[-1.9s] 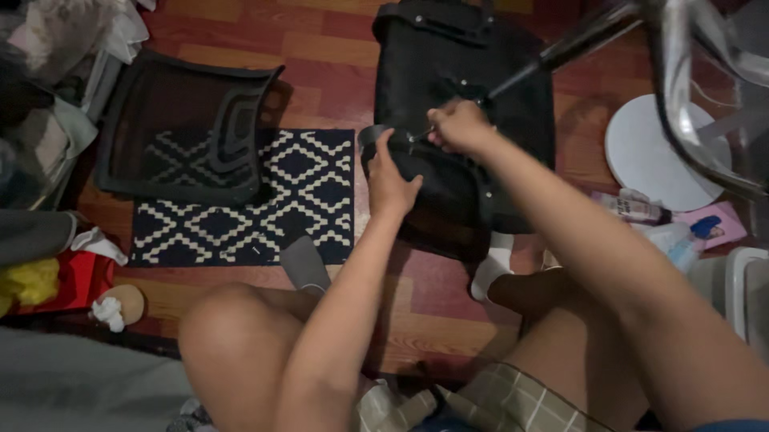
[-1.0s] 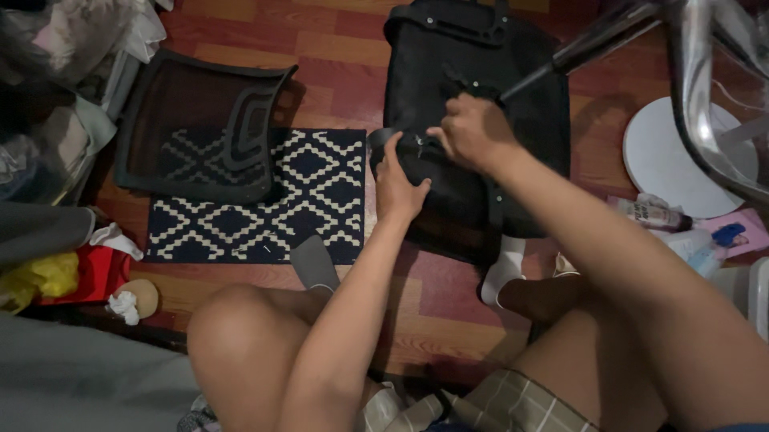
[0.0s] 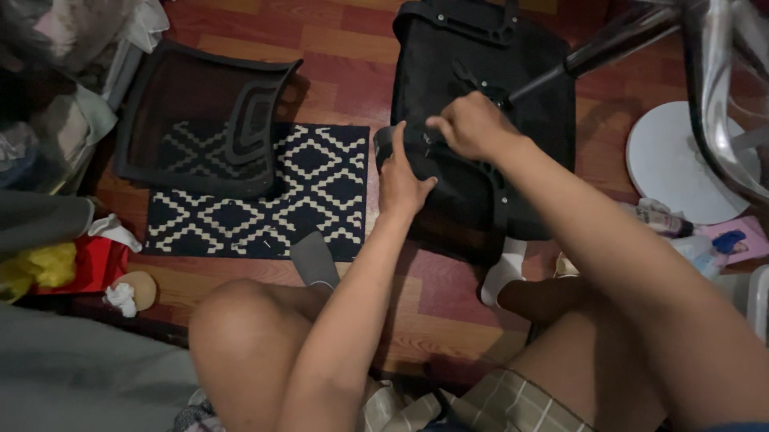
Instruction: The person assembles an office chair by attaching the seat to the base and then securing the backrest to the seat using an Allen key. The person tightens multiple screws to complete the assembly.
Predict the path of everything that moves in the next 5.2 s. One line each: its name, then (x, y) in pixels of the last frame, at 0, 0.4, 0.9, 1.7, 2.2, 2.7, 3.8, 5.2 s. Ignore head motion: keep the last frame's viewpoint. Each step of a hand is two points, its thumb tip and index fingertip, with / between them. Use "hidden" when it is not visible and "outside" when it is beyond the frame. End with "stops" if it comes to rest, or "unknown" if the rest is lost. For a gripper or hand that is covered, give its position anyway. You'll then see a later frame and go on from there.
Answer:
left hand: (436, 181)/(400, 119) (434, 179)/(401, 120) (434, 179)/(401, 118) (415, 166)/(383, 125) (411, 142)/(383, 118) stops
right hand: (431, 124)/(447, 132) (447, 115)/(450, 127) (440, 125)/(450, 135) (446, 143)/(434, 131) (430, 130)/(446, 127) (437, 114)/(448, 119) (449, 151)/(436, 138) (440, 136)/(446, 122)

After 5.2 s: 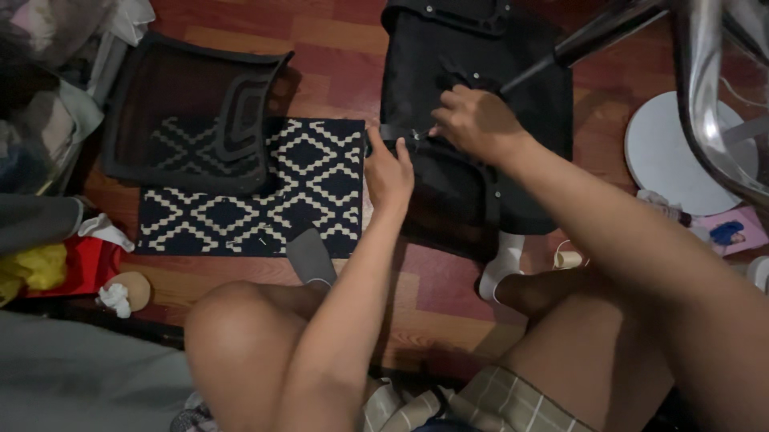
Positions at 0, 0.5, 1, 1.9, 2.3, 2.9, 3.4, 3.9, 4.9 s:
right hand: (433, 133)/(439, 118) (428, 123)/(448, 129) (425, 135)/(430, 128) (414, 125)/(435, 129) (419, 129)/(433, 129) (423, 112)/(426, 134) (424, 130)/(428, 115) stops

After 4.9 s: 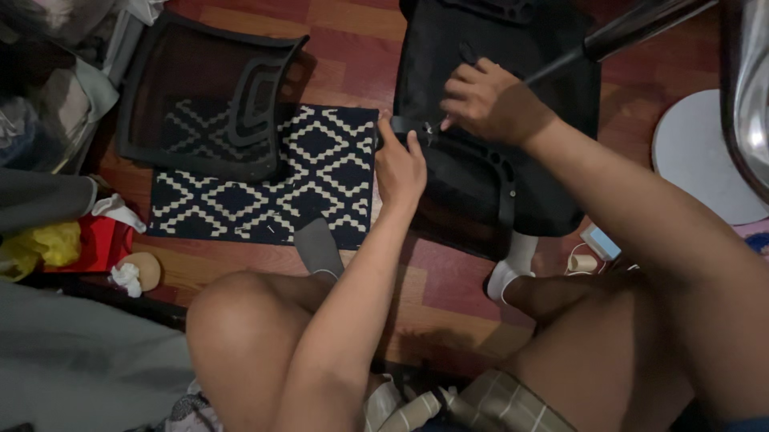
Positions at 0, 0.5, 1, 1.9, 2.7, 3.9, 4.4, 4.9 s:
right hand: (444, 126)/(449, 106) (444, 122)/(461, 114) (440, 120)/(460, 130) (439, 122)/(449, 126) (436, 122)/(449, 129) stops

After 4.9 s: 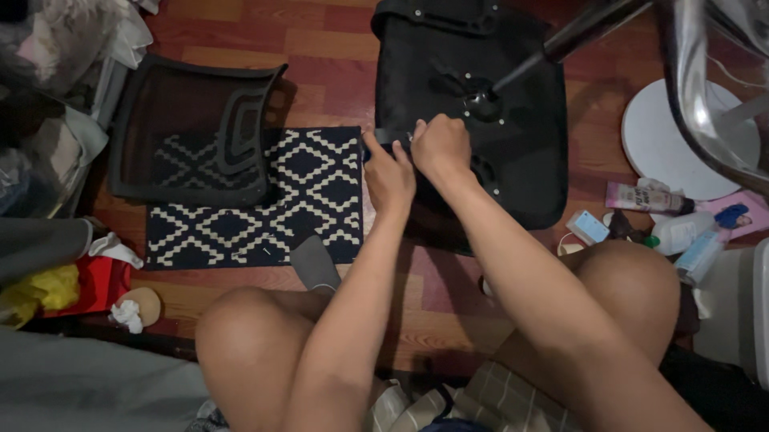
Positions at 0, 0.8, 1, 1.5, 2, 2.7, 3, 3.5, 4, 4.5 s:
small silver screw: (410, 138) (403, 140) (400, 142) (393, 142) (401, 132) (431, 123) stops
left hand: (397, 142)/(371, 127) (400, 141)/(377, 124) (399, 141)/(375, 123) (399, 142)/(376, 128) (398, 141)/(370, 125) (398, 141)/(370, 127) (412, 152)/(366, 120) (418, 163)/(376, 124) (408, 159)/(382, 170) (422, 167)/(380, 156)
right hand: (420, 124)/(431, 137) (426, 124)/(446, 131) (423, 125)/(440, 141) (440, 145)/(423, 132) (434, 139)/(427, 129) (432, 102)/(428, 100) (536, 77)/(519, 77) (574, 60)/(580, 69) (555, 30)/(568, 38) (559, 28)/(573, 34)

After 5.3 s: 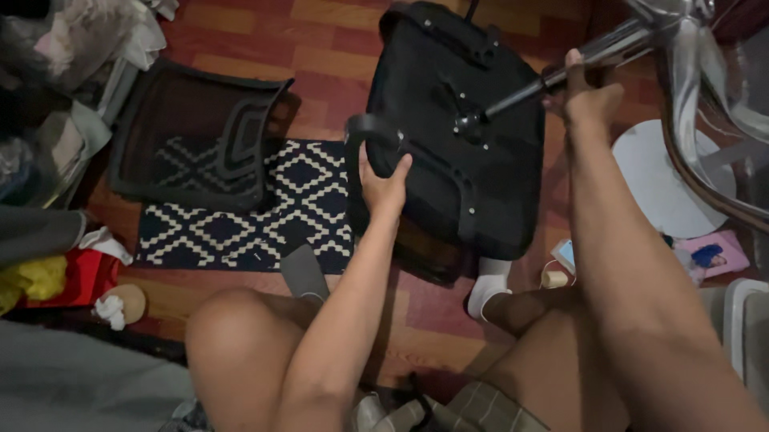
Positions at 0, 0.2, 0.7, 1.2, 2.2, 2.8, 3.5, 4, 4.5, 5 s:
black office chair with chrome base: (471, 127) (463, 124) (457, 121) (442, 115) (376, 4) (389, 19) (407, 55) (422, 58) (404, 58) (406, 91)
left hand: (409, 159)/(365, 142) (400, 146)/(363, 131) (392, 140)/(358, 124) (388, 117)/(358, 98) outside (406, 35)/outside (421, 66)/(424, 20) (443, 79)/(439, 30) (414, 78)/(399, 34) (410, 112)/(390, 87)
right hand: (572, 52)/(564, 69) (570, 57)/(567, 71) (573, 63)/(563, 76) (572, 67)/(560, 95) (499, 67)/(482, 95) (470, 80)/(451, 97) (469, 101)/(451, 117) (486, 100)/(463, 106) (481, 90)/(470, 115) (491, 108)/(483, 131)

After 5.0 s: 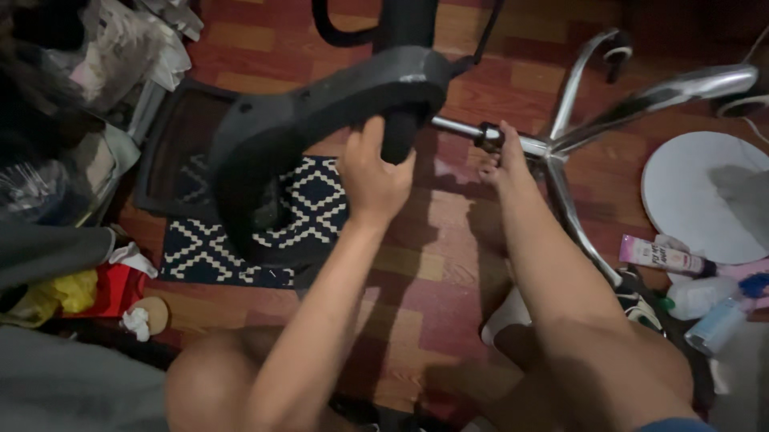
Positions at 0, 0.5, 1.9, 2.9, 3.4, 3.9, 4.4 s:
black office chair with chrome base: (415, 108) (420, 135) (412, 150) (400, 148) stops
left hand: (410, 145)/(387, 121) (415, 169)/(397, 154) (408, 215)/(383, 194) (196, 275)/(177, 259) (163, 303)/(137, 274) (161, 304)/(141, 277) (183, 293)/(160, 271)
right hand: (504, 120)/(497, 144) (518, 137)/(511, 158) (510, 139)/(507, 158) (218, 198)/(211, 201) (266, 211)/(279, 216) (262, 196)/(284, 190) (228, 150)/(240, 144)

